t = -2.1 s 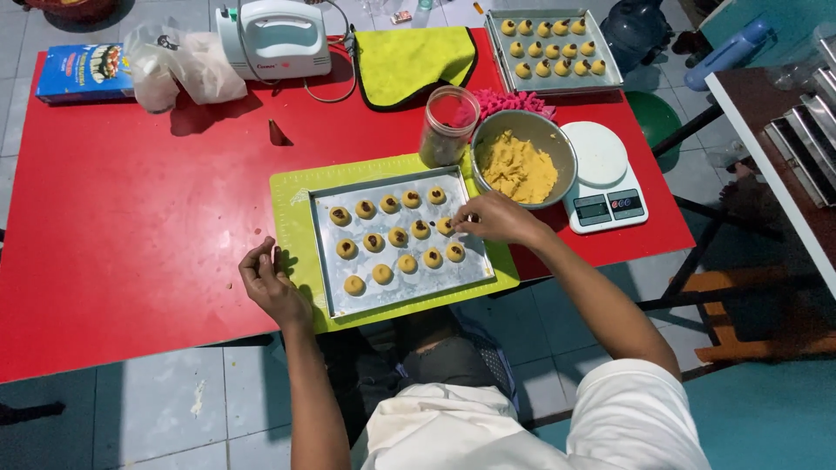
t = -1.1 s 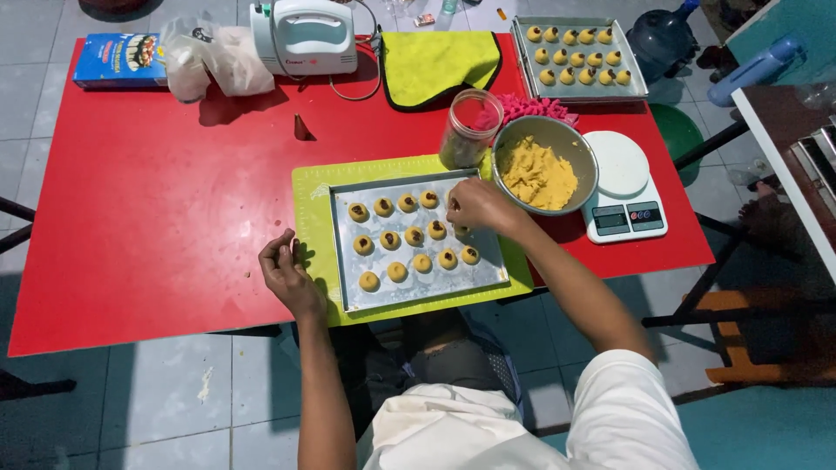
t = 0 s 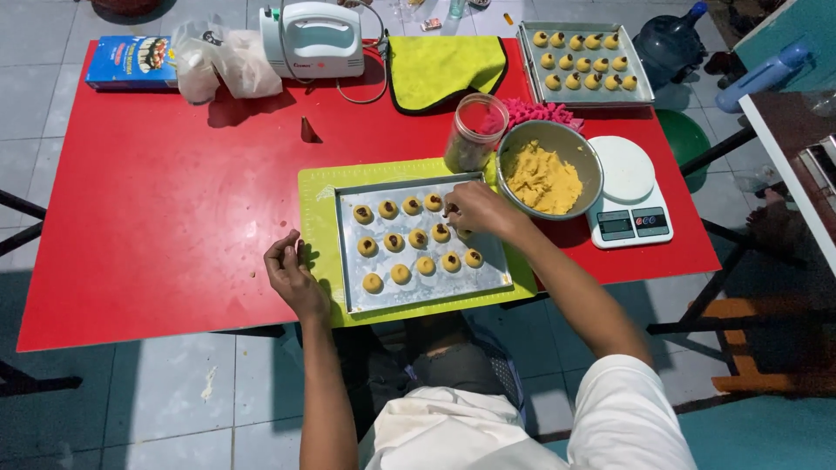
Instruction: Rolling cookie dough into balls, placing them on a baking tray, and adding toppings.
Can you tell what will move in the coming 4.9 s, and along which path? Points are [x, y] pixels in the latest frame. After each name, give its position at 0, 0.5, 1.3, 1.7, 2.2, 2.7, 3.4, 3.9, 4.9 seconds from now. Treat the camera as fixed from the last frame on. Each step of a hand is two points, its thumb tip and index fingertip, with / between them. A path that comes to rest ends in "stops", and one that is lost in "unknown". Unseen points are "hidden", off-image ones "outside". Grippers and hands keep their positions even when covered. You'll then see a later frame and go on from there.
right hand: [452, 220]/[455, 219] [456, 225]/[444, 222] [434, 267]/[432, 264] [480, 154]/[473, 147] [475, 131]/[465, 127] [468, 139]/[474, 129] [476, 127]/[474, 123] [454, 181]/[449, 172] [403, 273]/[399, 269]

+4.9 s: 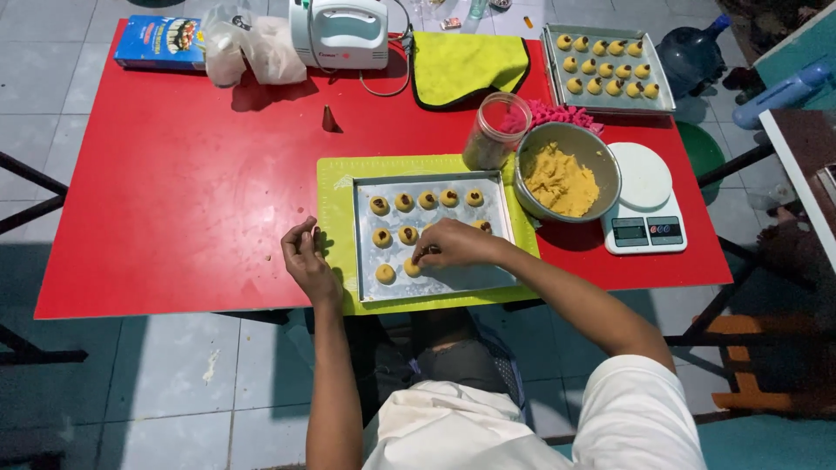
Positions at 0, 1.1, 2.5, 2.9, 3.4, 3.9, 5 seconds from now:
right hand: [419, 266]/[415, 262] [391, 271]/[385, 270] [423, 268]/[425, 261] [428, 256]/[441, 254] [424, 251]/[440, 254] [438, 254]/[442, 257] [423, 282]/[426, 278]

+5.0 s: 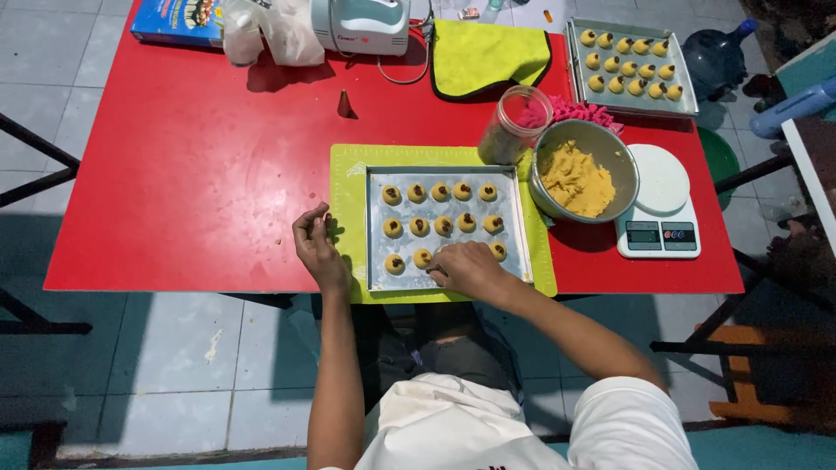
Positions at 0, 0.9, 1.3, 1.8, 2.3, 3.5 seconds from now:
metal baking tray with cookie dough balls: [447, 227] [447, 227] [447, 227] [447, 227] [447, 227] [522, 183]
left hand: [314, 217]/[315, 212] [315, 217]/[315, 212] [318, 218]/[317, 213] [320, 215]/[322, 213] [366, 226]/[360, 220] [369, 191]/[373, 182]
right hand: [434, 274]/[437, 270] [434, 259]/[438, 258] [456, 241]/[457, 237] [496, 241]/[492, 232] [533, 234]/[532, 232] [625, 244]/[634, 237]

